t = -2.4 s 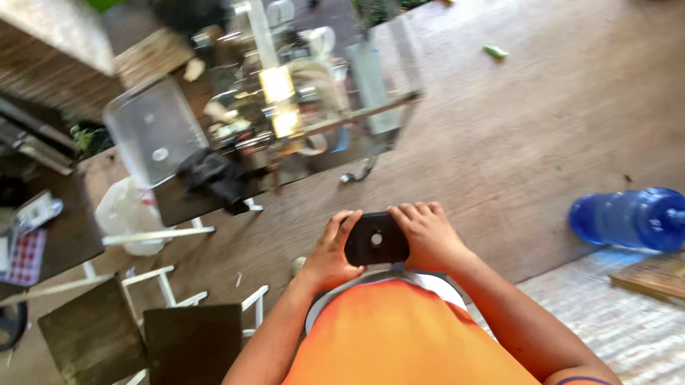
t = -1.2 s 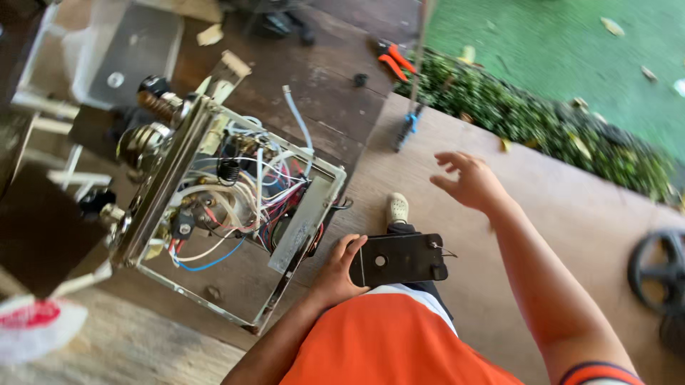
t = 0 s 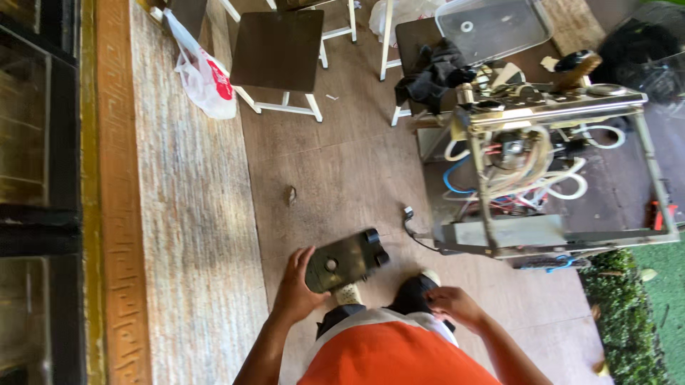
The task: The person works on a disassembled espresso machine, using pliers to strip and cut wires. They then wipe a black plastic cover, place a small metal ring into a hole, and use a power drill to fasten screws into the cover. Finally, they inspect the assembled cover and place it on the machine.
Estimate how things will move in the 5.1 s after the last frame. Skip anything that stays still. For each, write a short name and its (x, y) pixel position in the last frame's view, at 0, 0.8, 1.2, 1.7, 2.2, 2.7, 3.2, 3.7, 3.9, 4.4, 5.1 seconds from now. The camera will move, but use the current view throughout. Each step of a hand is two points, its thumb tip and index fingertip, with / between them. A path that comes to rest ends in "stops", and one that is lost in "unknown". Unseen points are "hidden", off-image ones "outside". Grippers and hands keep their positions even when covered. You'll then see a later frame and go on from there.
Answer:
black plastic tank cover: (345, 261) (253, 93) outside outside outside outside outside outside outside outside outside
small silvery ring: (467, 27) (467, 27) (467, 27) (465, 21) outside outside outside stops
small black round valve fitting: hidden (320, 46) (391, 7) outside outside outside hidden hidden hidden hidden hidden
left hand: (329, 294)/(311, 245) (245, 118)/(215, 83) outside outside outside outside outside outside outside outside outside
right hand: (432, 301)/(424, 298) (339, 52)/(334, 60) outside/(408, 7) (456, 3)/(469, 12) outside outside outside outside outside outside outside

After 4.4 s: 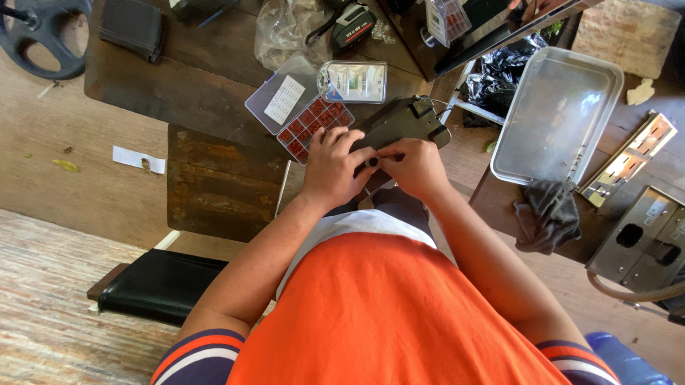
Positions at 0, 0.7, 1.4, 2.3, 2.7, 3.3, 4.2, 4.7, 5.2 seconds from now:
small black round valve fitting: hidden hidden (393, 163) (368, 160) (370, 160) stops
left hand: (371, 169)/(370, 152) (368, 159)/(365, 143) (354, 154)/(356, 140) (363, 160)/(368, 142) (364, 162)/(372, 149) (371, 170)/(375, 150) (366, 163)/(377, 144) (366, 166)/(359, 132) (366, 166)/(358, 134)
right hand: (382, 161)/(381, 150) (381, 158)/(383, 156) (409, 169)/(386, 149) (374, 173)/(378, 149) (372, 175)/(376, 152) (381, 178)/(385, 160) (387, 172)/(387, 161) (380, 161)/(387, 162) (379, 162)/(383, 165)

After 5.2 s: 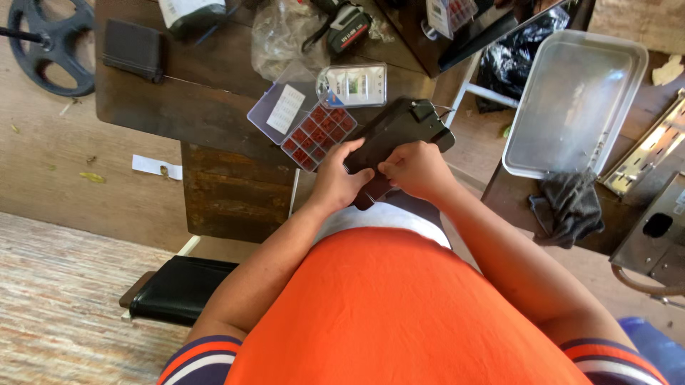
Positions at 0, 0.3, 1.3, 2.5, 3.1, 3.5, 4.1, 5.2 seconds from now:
black plastic tank cover: (396, 137) (396, 136) (366, 108) stops
small black round valve fitting: (378, 169) (380, 169) (345, 130) stops
dark gray cloth: (567, 207) (567, 207) (567, 207) (577, 219) (585, 220) (553, 193) stops
left hand: (371, 172)/(361, 141) (375, 174)/(363, 137) (368, 192)/(355, 147) (584, 180)/(583, 182) (587, 168)/(587, 168) (568, 173)/(569, 170) (347, 137)/(344, 135) (321, 118)/(324, 108)
right hand: (383, 168)/(388, 170) (381, 166)/(387, 171) (493, 188)/(497, 186) (579, 237)/(582, 221) (592, 230)/(593, 215) (590, 184)/(596, 173) (394, 154)/(393, 145) (355, 143)/(356, 123)

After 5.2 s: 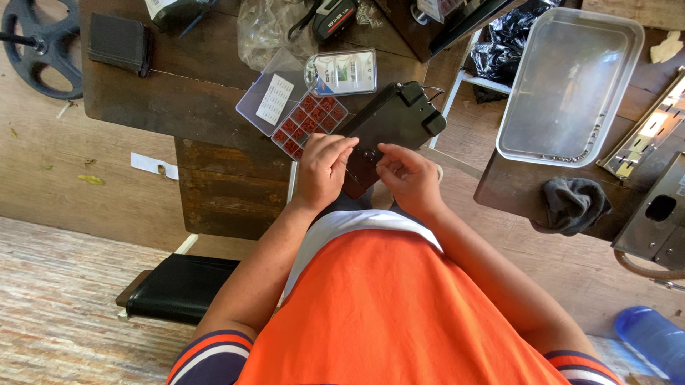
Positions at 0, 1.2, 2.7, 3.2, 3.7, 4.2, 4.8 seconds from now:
few small screws: (367, 155) (367, 153) (366, 152) (367, 153) (367, 155) (367, 158) (347, 156)
cordless power drill: (333, 15) (333, 15) (333, 15) (333, 15) (333, 15) (333, 15) outside
left hand: (350, 149)/(354, 139) (357, 149)/(361, 147) (361, 152)/(360, 144) (359, 154)/(364, 142) (362, 158)/(361, 149) (362, 159)/(363, 156) (251, 20)/outside
right hand: (382, 170)/(383, 149) (376, 173)/(377, 168) (373, 172)/(376, 165) (373, 171)/(376, 165) (371, 176)/(379, 167) (373, 178)/(377, 172) (400, 186)/(406, 165)

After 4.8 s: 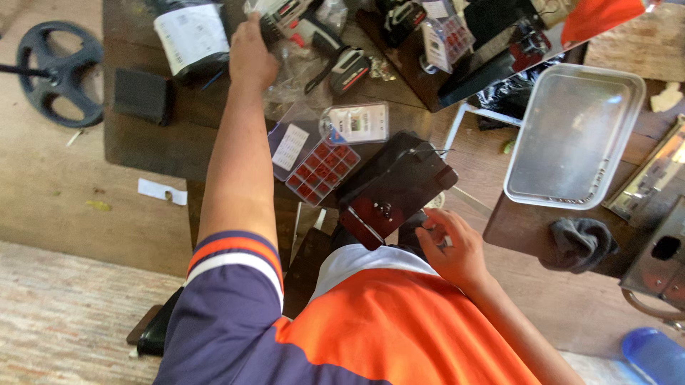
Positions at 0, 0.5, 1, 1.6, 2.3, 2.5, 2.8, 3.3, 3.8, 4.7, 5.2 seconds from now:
black plastic tank cover: (396, 189) (396, 189) (396, 189) (385, 180) (387, 177) (387, 178) (387, 179) (387, 178) (385, 182) stops
cordless power drill: (305, 27) (292, 34) (395, 130) (456, 156) (438, 161) (435, 168) (437, 165) (437, 163) (417, 197) (412, 187) (413, 191)
left hand: (265, 57)/(251, 12) (241, 44)/(230, 14) (321, 144)/(268, 118) (377, 206)/(370, 181) (378, 201)/(369, 179) (378, 200)/(369, 179) (378, 200)/(369, 179) (379, 202)/(371, 179) (379, 203)/(366, 174) (380, 204)/(353, 170) (383, 202)/(356, 169)
right hand: (421, 229)/(427, 210) (473, 190)/(486, 181) (397, 216)/(388, 151) (489, 207)/(478, 171) (462, 217)/(452, 170) (449, 220)/(439, 177) (455, 220)/(446, 173) (457, 219)/(454, 180) (441, 246)/(459, 222) (441, 232)/(447, 188) (439, 234)/(451, 199)

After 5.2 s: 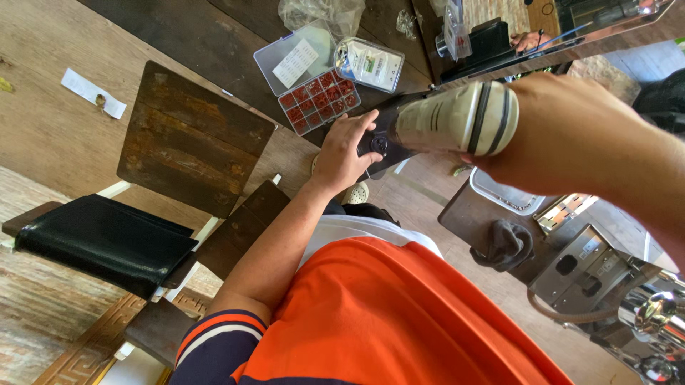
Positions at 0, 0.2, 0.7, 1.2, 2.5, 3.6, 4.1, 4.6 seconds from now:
black plastic tank cover: (385, 139) (386, 136) (398, 129) (399, 125) stops
cordless power drill: (455, 119) (451, 121) (528, 151) (505, 167) (511, 171) (472, 193) (479, 187) (478, 183)
left hand: (381, 157)/(374, 110) (381, 157)/(376, 109) (383, 160)/(381, 120) stops
right hand: (473, 158)/(488, 133) (474, 156)/(485, 128) (518, 188)/(515, 149) (501, 201)/(506, 162) (519, 209)/(494, 152) (496, 204)/(462, 157) (476, 211)/(475, 165) (483, 200)/(467, 149)

